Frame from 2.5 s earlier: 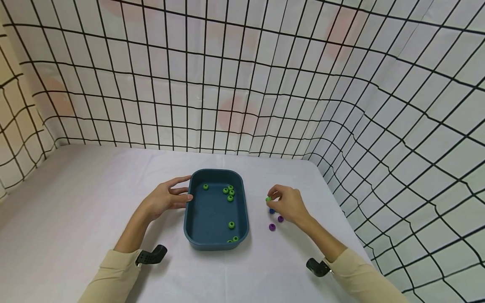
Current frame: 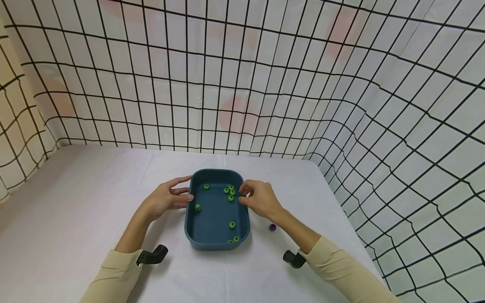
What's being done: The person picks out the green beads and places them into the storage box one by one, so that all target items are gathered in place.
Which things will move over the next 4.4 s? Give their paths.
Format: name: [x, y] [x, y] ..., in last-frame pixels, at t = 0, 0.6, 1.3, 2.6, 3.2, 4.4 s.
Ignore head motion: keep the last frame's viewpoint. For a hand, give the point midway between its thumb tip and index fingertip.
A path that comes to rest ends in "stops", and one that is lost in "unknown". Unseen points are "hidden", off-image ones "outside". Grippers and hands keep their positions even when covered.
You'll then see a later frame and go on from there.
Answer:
green bead: hidden hidden hidden [278, 207] [278, 208] [271, 198]
right hand: [243, 195] [250, 194] [268, 196] [281, 208] [281, 209] [274, 199]

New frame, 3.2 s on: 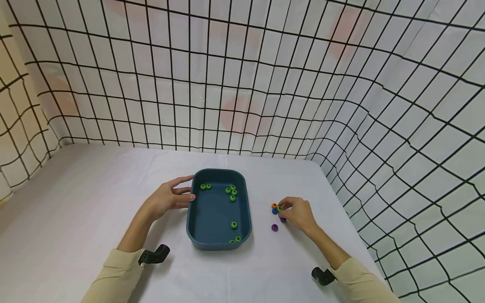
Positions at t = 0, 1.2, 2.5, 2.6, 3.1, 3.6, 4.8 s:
green bead: [280, 209] [273, 198] [243, 194] [242, 195] [242, 196] [198, 208] [198, 208]
right hand: [283, 209] [276, 199] [246, 195] stops

